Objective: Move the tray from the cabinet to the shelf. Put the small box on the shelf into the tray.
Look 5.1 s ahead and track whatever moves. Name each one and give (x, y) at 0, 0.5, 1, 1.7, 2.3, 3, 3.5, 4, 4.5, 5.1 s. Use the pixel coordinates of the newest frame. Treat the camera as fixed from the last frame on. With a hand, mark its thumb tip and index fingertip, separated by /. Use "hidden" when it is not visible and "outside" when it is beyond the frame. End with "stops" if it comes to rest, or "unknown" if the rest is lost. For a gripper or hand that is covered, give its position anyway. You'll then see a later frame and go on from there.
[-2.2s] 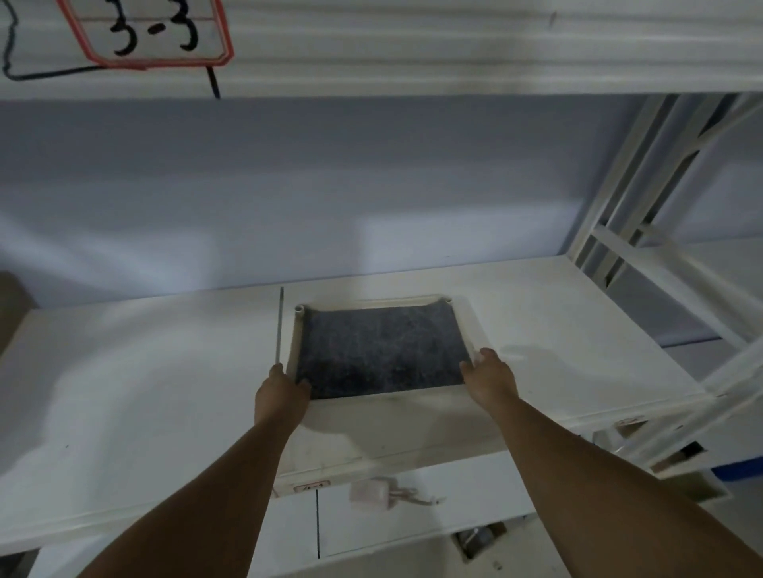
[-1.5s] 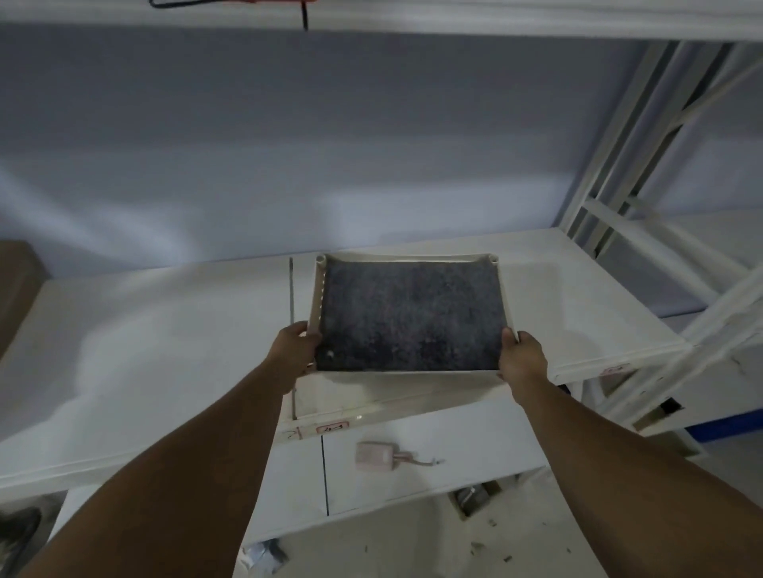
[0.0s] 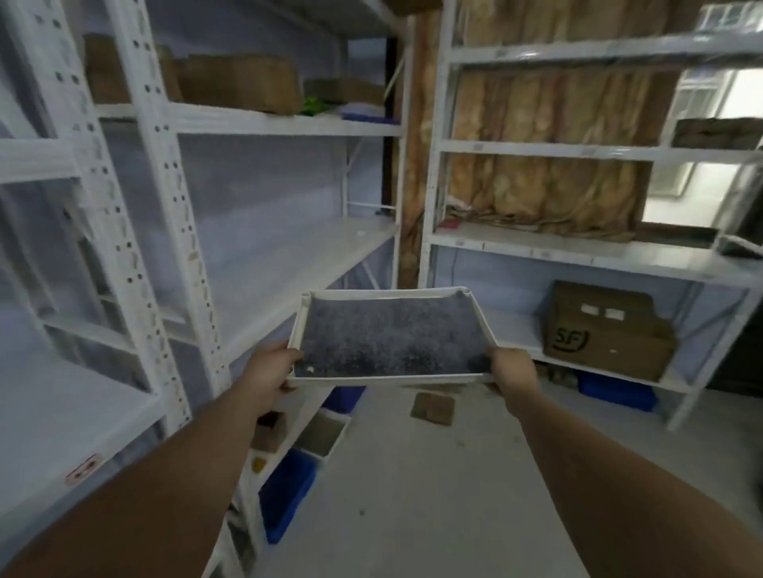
white tray with dark liner: (392, 336) (481, 247) (515, 224) (573, 206) (602, 210) (617, 166) (624, 134) (619, 143) (615, 153) (631, 161)
left hand: (301, 353)/(303, 344) (406, 235)/(406, 226) (442, 213)/(443, 201) (526, 198)/(517, 188) (557, 200)/(552, 193) (581, 159)/(575, 152) (601, 133)/(601, 128) (597, 132)/(594, 132) (599, 139)/(596, 140) (695, 107)/(694, 104)
right hand: (482, 364)/(478, 367) (564, 266)/(552, 269) (578, 229)/(574, 230) (646, 202)/(648, 201) (661, 197)/(665, 195) (668, 166)/(666, 164) (683, 136)/(676, 139) (671, 135)/(673, 140) (673, 134)/(677, 136) (727, 106)/(721, 102)

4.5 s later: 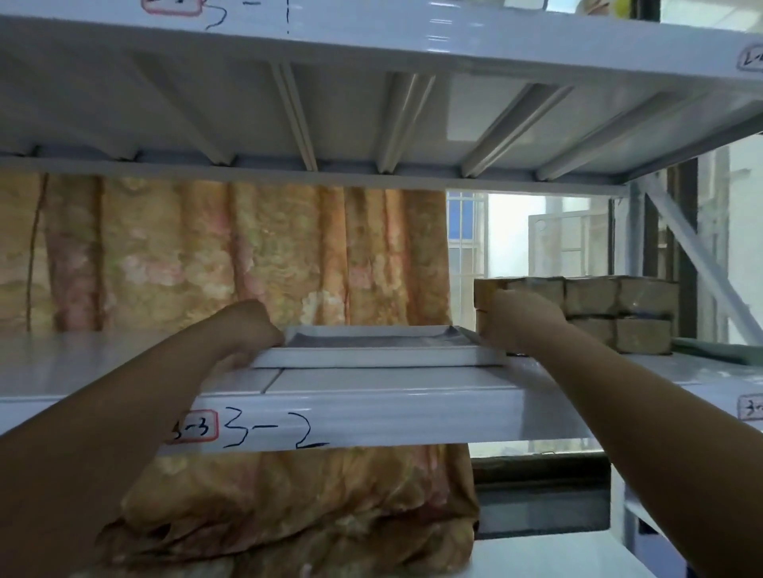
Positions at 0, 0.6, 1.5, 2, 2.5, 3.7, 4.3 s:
small taped cardboard box: (525, 290) (525, 290) (530, 288) (475, 289) (478, 296) (312, 329) (299, 331)
small taped cardboard box: (590, 296) (590, 296) (591, 299) (574, 299) (566, 297) (387, 296) (362, 326)
left hand: (280, 341)/(270, 345) (513, 245)/(504, 239) (555, 269)/(536, 273) (507, 260)/(476, 263) (506, 266)/(479, 269) (350, 302)/(317, 314) (333, 336)/(320, 308)
right hand: (483, 321)/(493, 325) (577, 246)/(554, 237) (571, 282)/(573, 287) (532, 281)/(563, 272) (549, 305)/(549, 279) (361, 278)/(383, 268) (349, 300)/(370, 297)

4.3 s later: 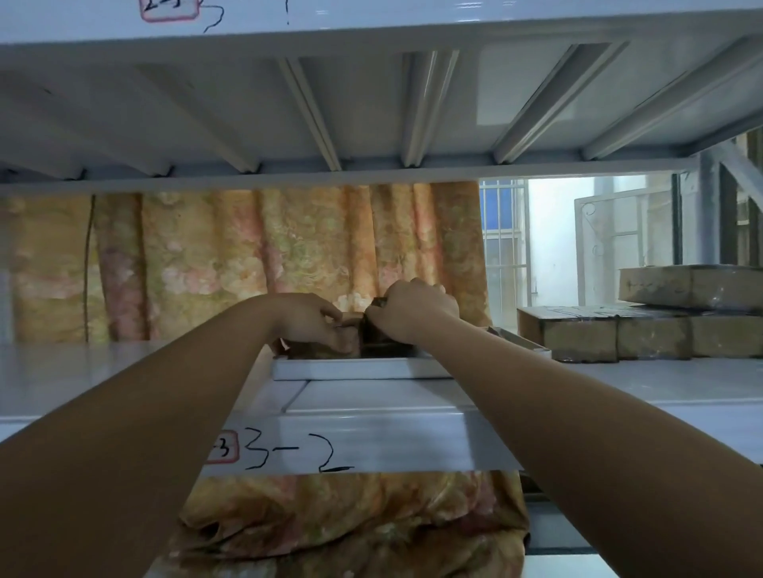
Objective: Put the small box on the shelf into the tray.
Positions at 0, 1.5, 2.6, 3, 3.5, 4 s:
small taped cardboard box: (694, 287) (694, 287) (644, 292) (622, 273) (511, 273) (452, 311)
small taped cardboard box: (570, 335) hidden (524, 341) (512, 289) (428, 274) (359, 289)
left hand: (357, 345)/(345, 315) (402, 276)/(409, 263) (608, 320)/(563, 318) (593, 264)/(550, 260) (495, 248)/(460, 267) (391, 263)/(363, 266)
right hand: (373, 306)/(397, 300) (422, 269)/(429, 271) (667, 292)/(669, 262) (660, 269)/(666, 255) (523, 269)/(532, 262) (424, 300)/(445, 291)

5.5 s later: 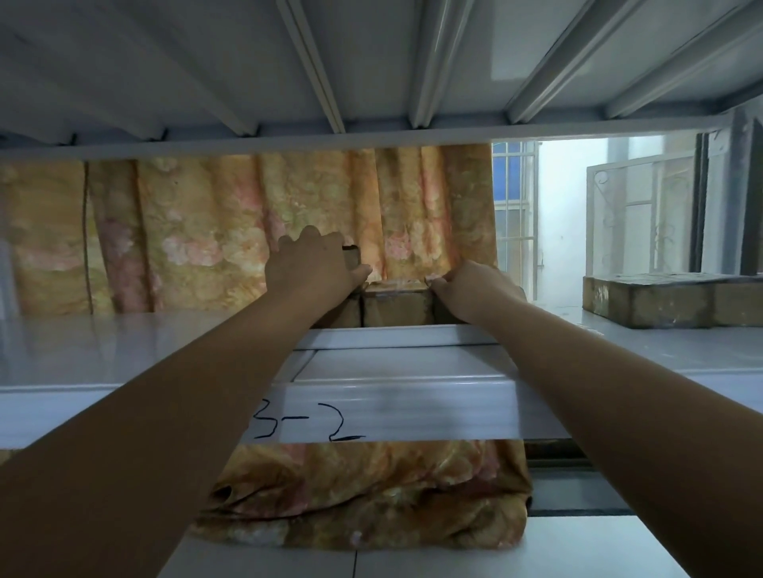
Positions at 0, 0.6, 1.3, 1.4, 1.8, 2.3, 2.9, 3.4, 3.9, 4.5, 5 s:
small taped cardboard box: (320, 269) (326, 270) (300, 270) stops
small taped cardboard box: (650, 301) (650, 301) (650, 301) (650, 301) (609, 311) (602, 292) (584, 269) (439, 241) (394, 259) (394, 265) (394, 266)
small taped cardboard box: (737, 301) (737, 301) (737, 301) (737, 301) (732, 306) (730, 304) (716, 273) (595, 237) (479, 248) (468, 264) (471, 264)
left hand: (369, 263)/(338, 241) (372, 266)/(337, 249) (611, 253)/(599, 238) (652, 251)/(627, 243) (728, 274)/(657, 284) (687, 262)/(642, 247) (671, 246)/(635, 230) (511, 221)/(477, 216) (452, 269)/(422, 237) (428, 283)/(414, 236) (419, 282)/(397, 225)
right hand: (436, 277)/(452, 295) (438, 277)/(452, 294) (654, 241)/(658, 260) (670, 239)/(682, 264) (682, 268)/(690, 276) (685, 290)/(684, 273) (693, 257)/(688, 241) (568, 221)/(560, 205) (447, 230)/(462, 226) (443, 250)/(455, 242) (442, 247)/(457, 229)

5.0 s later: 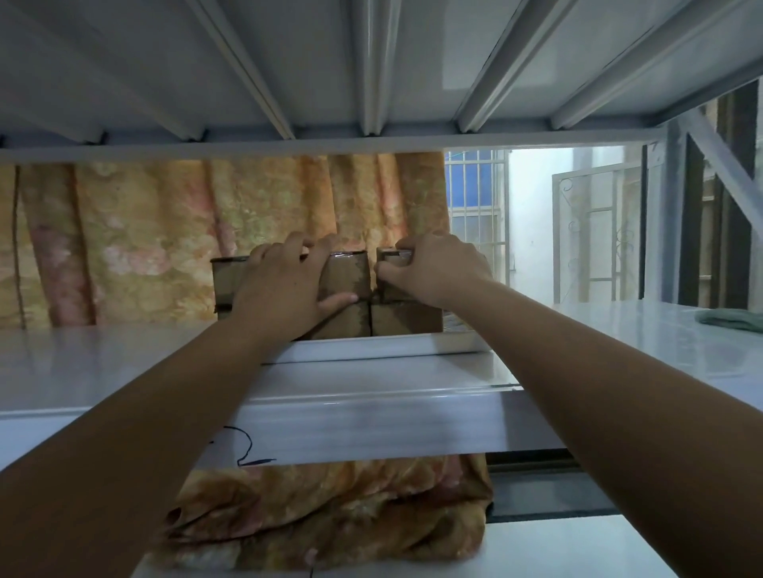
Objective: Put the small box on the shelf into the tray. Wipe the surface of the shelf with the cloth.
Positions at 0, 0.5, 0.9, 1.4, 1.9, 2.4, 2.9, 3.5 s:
small taped cardboard box: (334, 277) (335, 276) (335, 277) (336, 278) (333, 277) (335, 276) (372, 276) hidden
small taped cardboard box: (408, 274) (406, 269) (401, 259) (402, 275) (404, 274) (404, 272) (394, 271) (394, 271)
green cloth: (730, 319) (730, 319) (730, 319) (730, 319) (730, 319) (730, 319) (730, 319) (617, 322)
left hand: (354, 293)/(334, 234) (334, 295)/(334, 250) (332, 292)/(334, 251) (336, 291)/(335, 250) (323, 284)/(338, 247) (363, 261)/(350, 240) (649, 270)/(637, 264) (672, 303)/(632, 312)
right hand: (375, 258)/(397, 238) (376, 248)/(401, 247) (364, 238)/(394, 237) (371, 244)/(386, 248) (420, 244)/(404, 247) (419, 265)/(400, 238) (695, 286)/(674, 285) outside

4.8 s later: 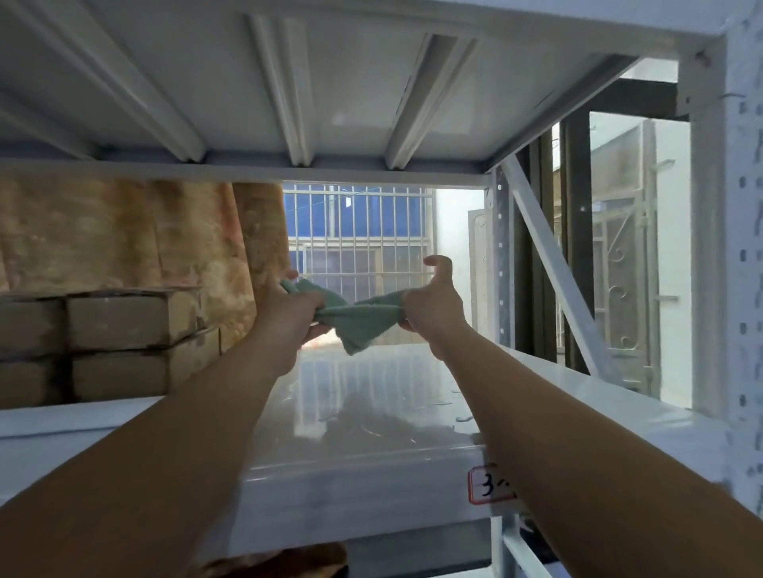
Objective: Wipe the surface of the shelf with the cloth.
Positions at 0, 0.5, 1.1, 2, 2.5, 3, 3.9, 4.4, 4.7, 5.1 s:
green cloth: (355, 319) (362, 373) (338, 432) (273, 400) (309, 364) (295, 367) (405, 413) (515, 388) (514, 384) (443, 403)
left hand: (322, 299)/(302, 271) (322, 348)/(320, 345) (296, 367)/(305, 377) (277, 301)/(297, 306) (280, 332)/(296, 338) (269, 329)/(282, 335) (372, 355)/(383, 357) (409, 365)/(418, 359) (403, 355)/(416, 351) (407, 338)/(421, 336)
right hand: (402, 299)/(418, 264) (414, 354)/(420, 355) (301, 404)/(283, 388) (267, 389)/(260, 378) (275, 353)/(299, 377) (275, 357)/(285, 365) (413, 411)/(388, 395) (512, 384)/(500, 372) (507, 379)/(502, 369) (438, 398)/(436, 380)

